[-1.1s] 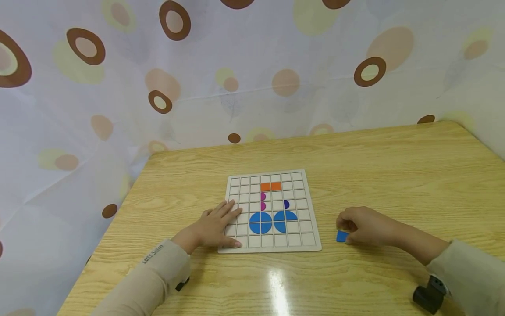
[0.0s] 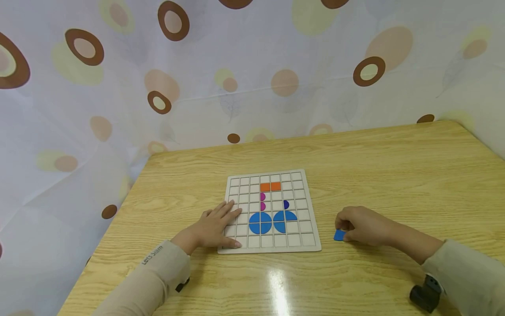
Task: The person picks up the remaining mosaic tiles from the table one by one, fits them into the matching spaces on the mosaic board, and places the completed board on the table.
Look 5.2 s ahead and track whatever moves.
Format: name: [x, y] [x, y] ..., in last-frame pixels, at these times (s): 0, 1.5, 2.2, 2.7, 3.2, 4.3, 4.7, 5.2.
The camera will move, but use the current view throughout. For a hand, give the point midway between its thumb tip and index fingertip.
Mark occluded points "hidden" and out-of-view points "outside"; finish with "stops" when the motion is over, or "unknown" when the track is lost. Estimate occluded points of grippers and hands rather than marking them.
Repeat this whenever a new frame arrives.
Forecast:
blue quarter-circle tile: [339, 235] [327, 228] [310, 224] [301, 224] [296, 226] [291, 227] stops
right hand: [342, 231] [332, 224] [315, 219] [307, 219] [301, 220] [296, 219] stops

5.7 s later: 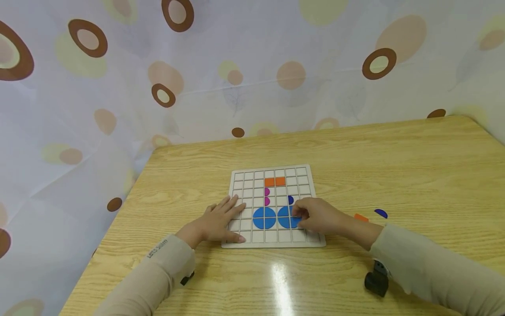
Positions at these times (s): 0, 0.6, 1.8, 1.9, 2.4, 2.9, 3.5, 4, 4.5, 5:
dark purple semicircle tile: [381, 212] [381, 212] [381, 212] [381, 212] [381, 212] [382, 213] [381, 214] [382, 213] [358, 201] [336, 194]
right hand: [301, 218] [315, 215] [358, 204] [360, 203] [372, 200] [377, 209] [381, 211] [381, 211] [358, 199] [338, 190]

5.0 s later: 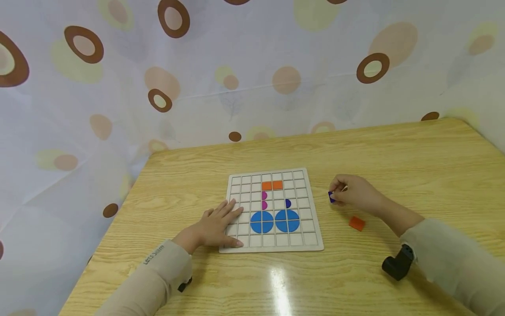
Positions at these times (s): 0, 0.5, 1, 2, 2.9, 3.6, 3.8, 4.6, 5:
dark purple semicircle tile: [332, 197] [315, 195] [305, 192] [291, 192] [287, 193] stops
right hand: [334, 193] [317, 190] [308, 189] [295, 188] [292, 189] [293, 189] [296, 188] [322, 193] [335, 199]

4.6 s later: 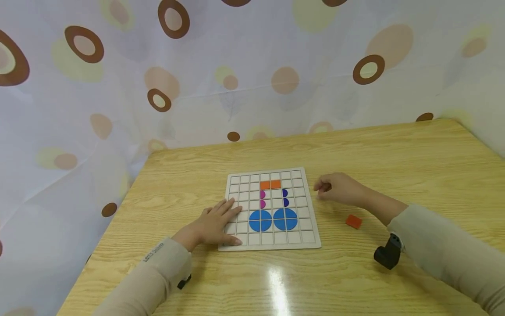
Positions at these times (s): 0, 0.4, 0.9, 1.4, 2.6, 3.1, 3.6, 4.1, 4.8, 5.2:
orange square tile: [353, 222] [353, 222] [353, 222] [353, 221] [350, 219] [343, 210] [322, 200] [308, 189] [295, 181] [289, 180]
right hand: [319, 192] [332, 197] [345, 206] [350, 216] [350, 218] [344, 207] [325, 196] [311, 185] [298, 178] [293, 177]

